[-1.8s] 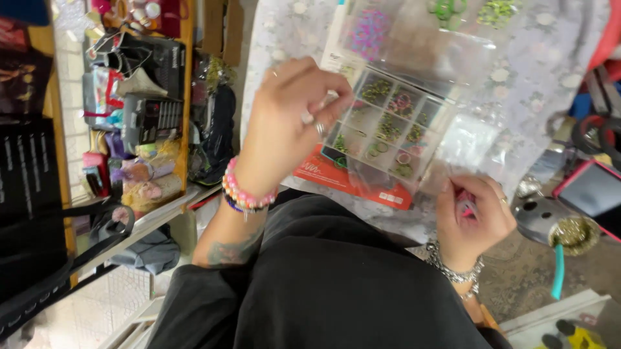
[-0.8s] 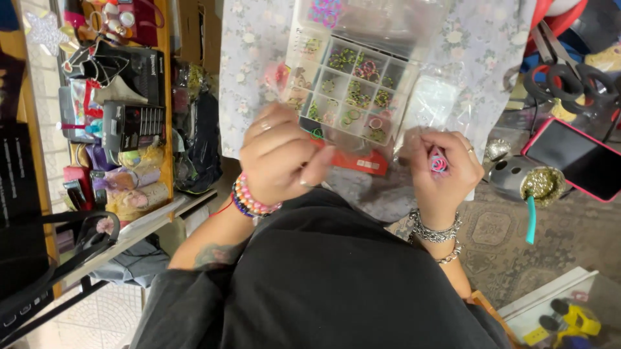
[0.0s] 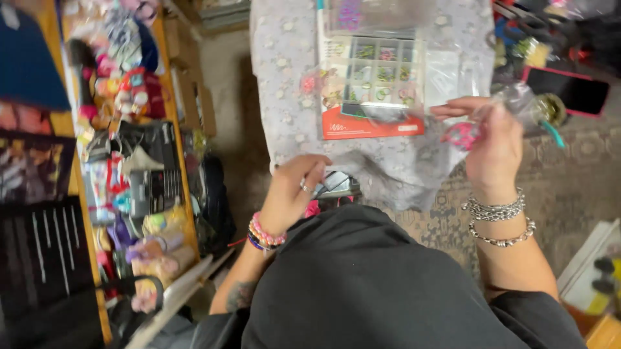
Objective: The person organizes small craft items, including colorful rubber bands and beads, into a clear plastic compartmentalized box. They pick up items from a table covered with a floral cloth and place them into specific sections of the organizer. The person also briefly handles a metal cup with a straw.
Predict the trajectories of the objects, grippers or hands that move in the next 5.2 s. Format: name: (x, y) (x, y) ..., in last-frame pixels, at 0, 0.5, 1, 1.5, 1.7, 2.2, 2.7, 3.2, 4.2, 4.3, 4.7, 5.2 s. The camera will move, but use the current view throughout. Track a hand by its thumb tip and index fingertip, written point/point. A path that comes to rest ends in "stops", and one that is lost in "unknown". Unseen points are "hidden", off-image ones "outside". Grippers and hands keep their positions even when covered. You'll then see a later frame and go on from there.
small clear bag of pink bands: (464, 135) (374, 225) (405, 207) (312, 159) (300, 142) (306, 124) (303, 128) stops
small clear bag of green bands: hidden (473, 107) (473, 107) (473, 107) (473, 107) (473, 107) (473, 107) (473, 107) (473, 107) (473, 107) (473, 106) (469, 155)
left hand: (321, 167)/(331, 164) (384, 224)/(383, 215) (419, 214)/(415, 204) (305, 159)/(305, 145) (289, 142)/(298, 131) (295, 124)/(309, 114) (266, 100)/(278, 108) (353, 210)/(370, 202) (337, 199)/(336, 199) (360, 227)/(364, 224) (359, 224)/(360, 220) (392, 189)/(391, 187)
right hand: (503, 106)/(453, 104) (392, 204)/(356, 177) (416, 210)/(396, 182) (450, 224)/(435, 218) (469, 229)/(451, 223) (452, 253)/(452, 249) (467, 203)/(468, 204) (477, 204)/(461, 200) (475, 182)/(474, 184) (487, 151)/(485, 152) (476, 101)/(487, 103) (483, 150)/(485, 148)

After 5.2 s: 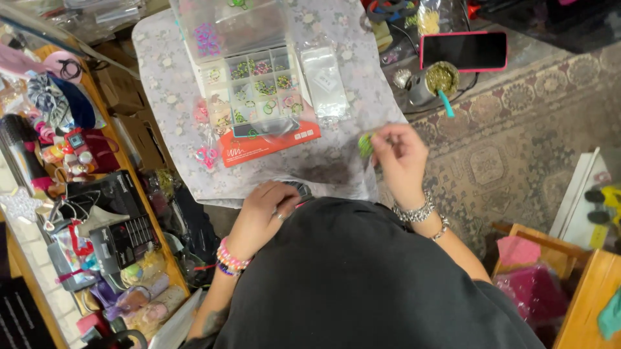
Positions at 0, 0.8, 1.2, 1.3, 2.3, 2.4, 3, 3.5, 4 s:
small clear bag of green bands: (366, 144) (392, 232) (478, 258) (487, 259) (401, 253) (380, 246) (315, 191) (347, 196) hidden
left hand: (298, 198)/(300, 195) (388, 227)/(383, 224) (494, 280)/(474, 269) (502, 280)/(482, 271) (402, 263)/(395, 265) (377, 261)/(372, 258) (294, 199)/(296, 192) (334, 188)/(332, 183) (346, 194)/(343, 198)
right hand: (376, 136)/(379, 133) (392, 225)/(394, 218) (442, 258)/(447, 245) (446, 263)/(453, 249) (384, 261)/(388, 257) (370, 259)/(369, 248) (308, 197)/(314, 191) (333, 209)/(328, 199) (332, 195)/(333, 194)

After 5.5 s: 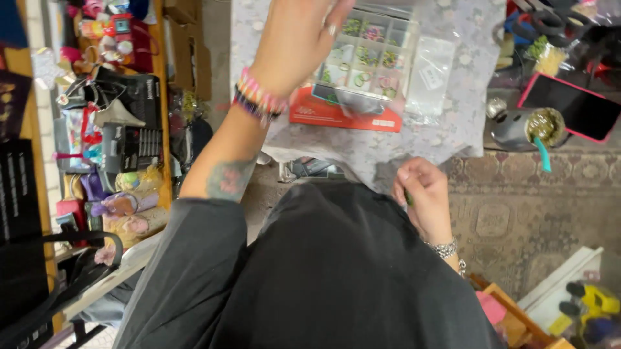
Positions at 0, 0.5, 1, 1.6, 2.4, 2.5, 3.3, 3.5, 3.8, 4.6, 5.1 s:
small clear bag of green bands: (408, 197) (440, 187) (485, 129) (470, 80) (450, 17) stops
empty clear plastic bag: hidden hidden hidden hidden (369, 111) (365, 112) (344, 148) (358, 151) (374, 161) (370, 165) (361, 171)
right hand: (400, 170)/(402, 179) (485, 165)/(438, 165) (508, 99)/(484, 95) outside (383, 124)/(381, 117) (359, 134)/(358, 127) (361, 158)/(363, 148) (366, 161)/(368, 168) (391, 161)/(390, 163) (376, 163)/(383, 163) (355, 186)/(365, 166)

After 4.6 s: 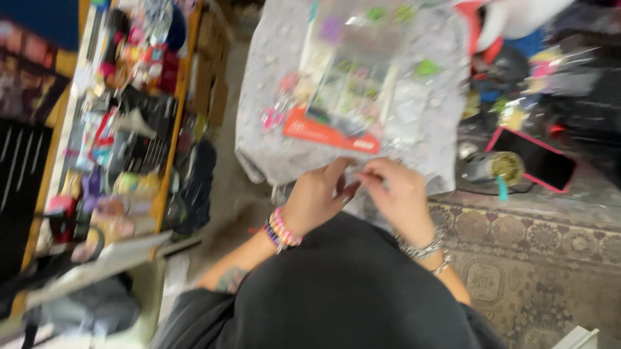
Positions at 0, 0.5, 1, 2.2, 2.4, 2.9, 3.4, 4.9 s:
empty clear plastic bag: (353, 176) (344, 179) (329, 183) (331, 171) (334, 171) (333, 181) (329, 190) hidden
left hand: (352, 188)/(352, 164) (346, 181)/(339, 163) (335, 185)/(330, 164) (332, 182)/(326, 157) (333, 173)/(332, 165) (335, 185)/(328, 181) (331, 195)/(338, 189) (323, 189)/(319, 185)
right hand: (358, 174)/(364, 174) (336, 190)/(347, 172) (328, 183)/(339, 175) (326, 172)/(333, 180) (330, 167)/(338, 183) (330, 181)/(333, 178) (320, 193)/(331, 199) (309, 205)/(309, 210)

